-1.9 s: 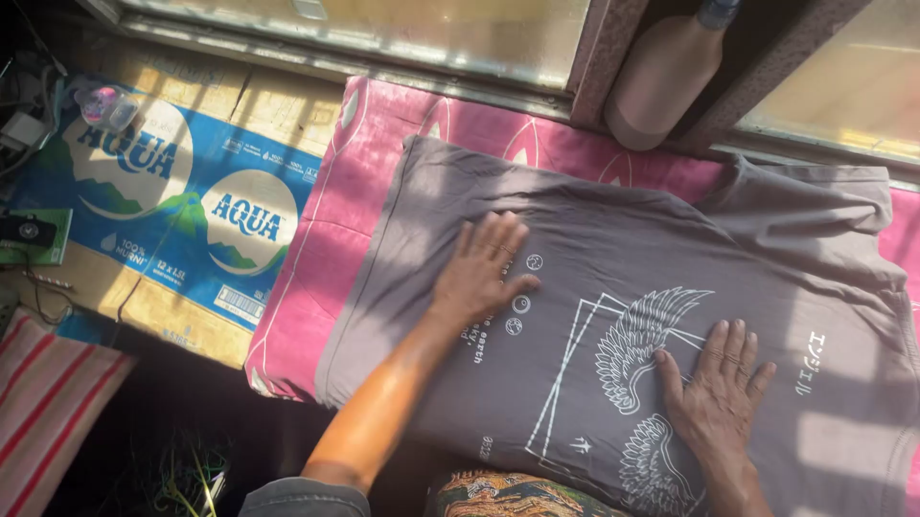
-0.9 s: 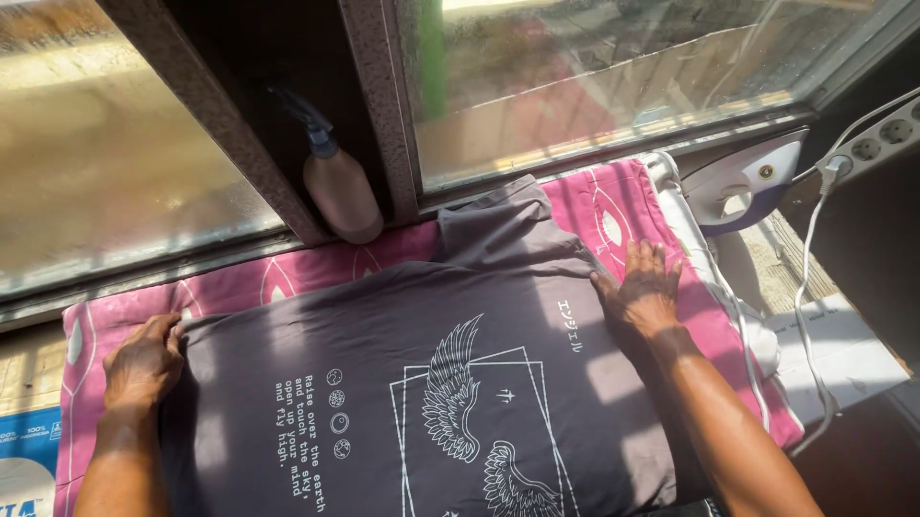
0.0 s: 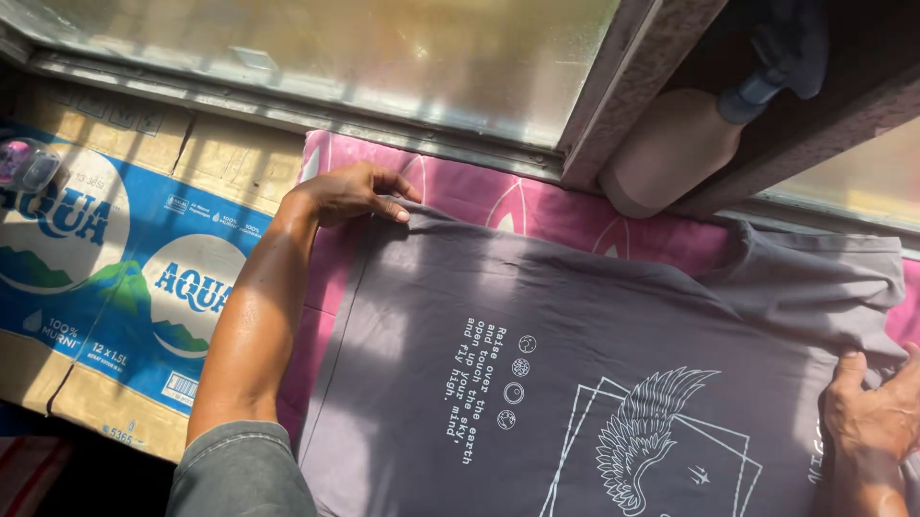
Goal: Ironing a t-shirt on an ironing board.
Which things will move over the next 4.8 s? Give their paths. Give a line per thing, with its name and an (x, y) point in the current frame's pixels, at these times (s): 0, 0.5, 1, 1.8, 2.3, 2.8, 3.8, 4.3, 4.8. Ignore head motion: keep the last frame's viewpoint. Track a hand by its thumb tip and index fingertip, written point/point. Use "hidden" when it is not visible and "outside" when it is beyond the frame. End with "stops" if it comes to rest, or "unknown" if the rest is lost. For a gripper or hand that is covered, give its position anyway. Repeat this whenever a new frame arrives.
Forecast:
gray t-shirt with white wing print: (597, 395) (582, 408) (586, 395) (585, 352) (603, 403) stops
white and blue clothes iron: outside outside outside outside outside outside outside (845, 419) (887, 456)
left hand: (403, 222)/(415, 205) (406, 188)/(394, 193) (389, 191)/(385, 194) (381, 192)/(374, 199) (563, 327)/(526, 263) (605, 387)/(565, 319) outside/(673, 449) (624, 446)/(600, 361) (476, 255)/(436, 203)
right hand: (855, 354)/(914, 348) (829, 365)/(906, 365) (500, 303)/(532, 255) (830, 333)/(869, 281) outside outside (838, 509)/outside (841, 413)/outside (864, 434)/(919, 462)

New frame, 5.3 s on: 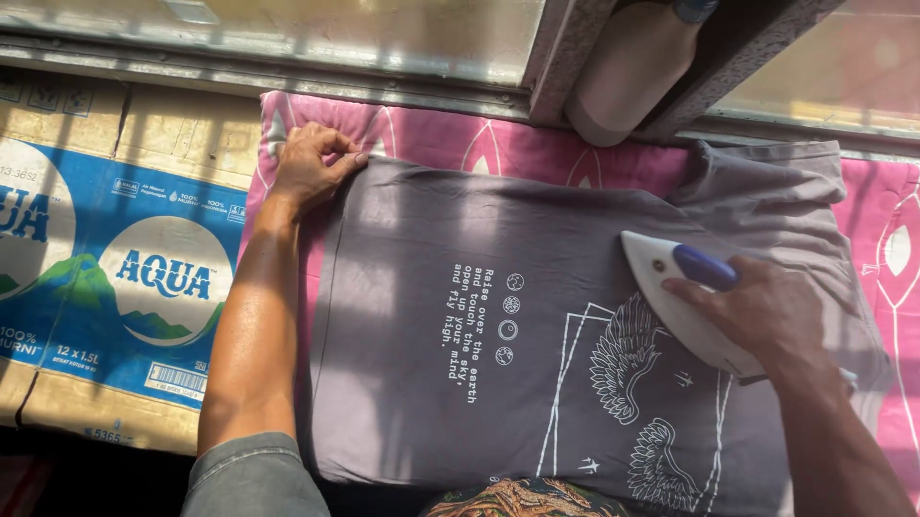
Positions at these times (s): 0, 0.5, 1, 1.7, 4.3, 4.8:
gray t-shirt with white wing print: (575, 327) (542, 324) (566, 338) (553, 323) (444, 189) (562, 315)
white and blue clothes iron: (704, 302) (401, 192) (750, 282) (512, 206) hidden (692, 250)
left hand: (365, 159)/(352, 156) (337, 135)/(324, 137) (347, 136)/(331, 146) (328, 143)/(320, 143) (385, 127)/(386, 130) (347, 134)/(340, 137)
right hand: (668, 285)/(708, 273) (375, 186)/(426, 179) (716, 271)/(774, 271) (496, 223)/(535, 195) unknown

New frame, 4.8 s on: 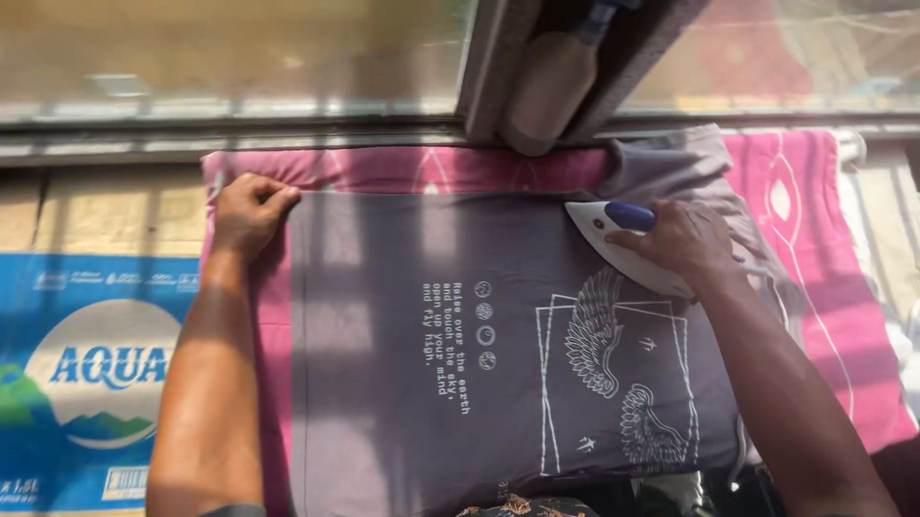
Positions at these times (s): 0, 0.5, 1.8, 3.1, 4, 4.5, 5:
gray t-shirt with white wing print: (535, 327) (536, 338) (559, 360) stops
white and blue clothes iron: (637, 244) (638, 268) (653, 344) (374, 411) (367, 240) (392, 225) (380, 272)
left hand: (295, 194)/(287, 198) (286, 189)/(277, 192) (346, 210)/(329, 185) outside (414, 472)/(365, 430) (360, 476)/(349, 450) outside
right hand: (615, 239)/(646, 226) (619, 271)/(663, 255) (634, 348)/(679, 338) (378, 432)/(406, 391) (340, 260)/(387, 225) (402, 223)/(392, 235) (371, 290)/(396, 260)

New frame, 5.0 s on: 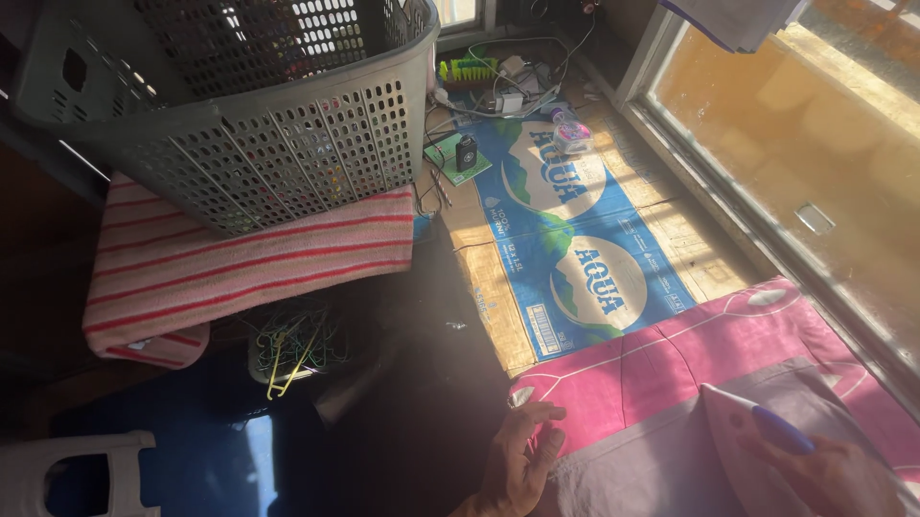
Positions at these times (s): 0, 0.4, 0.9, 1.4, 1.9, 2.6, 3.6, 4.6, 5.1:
gray t-shirt with white wing print: (676, 462) (676, 462) (676, 462) (676, 462) (676, 462) (676, 462) (676, 462) outside outside
white and blue clothes iron: (769, 452) (741, 442) outside outside outside outside outside outside outside
left hand: (559, 437)/(561, 416) (594, 434)/(603, 416) outside/(829, 474) (821, 493)/(823, 430) (809, 483)/(822, 421) (825, 491)/(833, 432) outside/(761, 489) (796, 379)/(791, 370) (789, 358)/(782, 353)
right hand: (754, 450)/(783, 465) (712, 415)/(747, 442) outside outside outside outside outside outside outside

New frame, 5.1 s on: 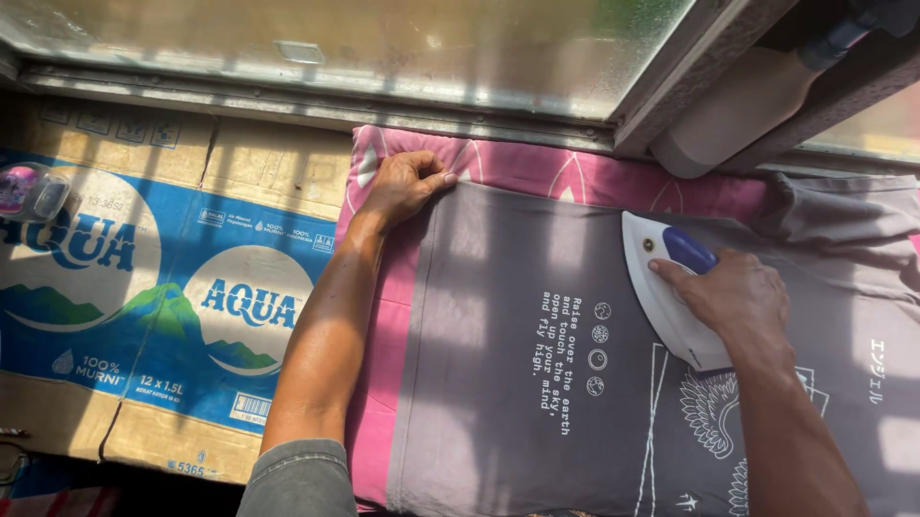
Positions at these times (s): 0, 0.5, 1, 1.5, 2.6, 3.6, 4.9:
gray t-shirt with white wing print: (654, 359) (671, 379) (663, 373) (666, 363) (652, 330) (663, 353) (670, 387)
white and blue clothes iron: (684, 287) (551, 264) (848, 337) (672, 261) (620, 265) (514, 240) (606, 436)
left hand: (452, 183)/(446, 184) (450, 186)/(445, 187) (458, 178)/(446, 185) (459, 176)/(452, 180) (435, 183)/(432, 185) (427, 190)/(425, 175) (438, 189)/(436, 178)
right hand: (649, 268)/(702, 269) (523, 257)/(565, 253) (812, 326)/(864, 334) (649, 285)/(682, 259) (591, 264)/(623, 246) (478, 240)/(519, 228) (571, 464)/(608, 441)

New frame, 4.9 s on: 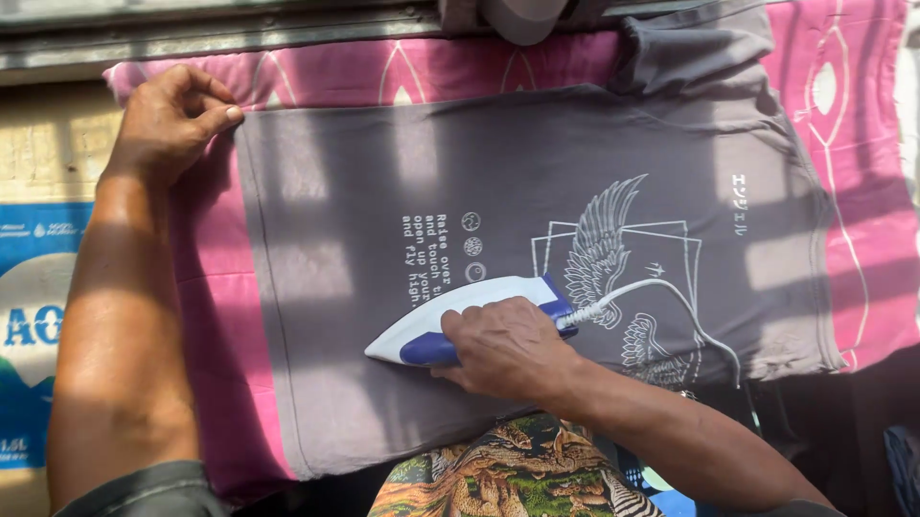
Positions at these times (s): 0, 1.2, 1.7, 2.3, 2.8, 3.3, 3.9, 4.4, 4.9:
gray t-shirt with white wing print: (532, 261) (597, 283) stops
white and blue clothes iron: (467, 325) (781, 264) (762, 297) (842, 267) (847, 173) (687, 257) (379, 356) (319, 290) (432, 160)
left hand: (234, 117)/(226, 104) (489, 333)/(413, 287) (437, 397)/(370, 363) (570, 382)/(525, 322) (593, 366)/(544, 314) (472, 386)/(397, 376) (251, 472)/(200, 459) (284, 499)/(231, 476) (383, 204)/(339, 161)
right hand: (438, 360)/(471, 328) (756, 280)/(791, 256) (748, 304)/(796, 286) (818, 251)/(857, 248) (811, 164)/(871, 158) (667, 267)/(706, 240) (379, 382)/(393, 335) (291, 316)/(331, 279) (387, 155)/(432, 126)

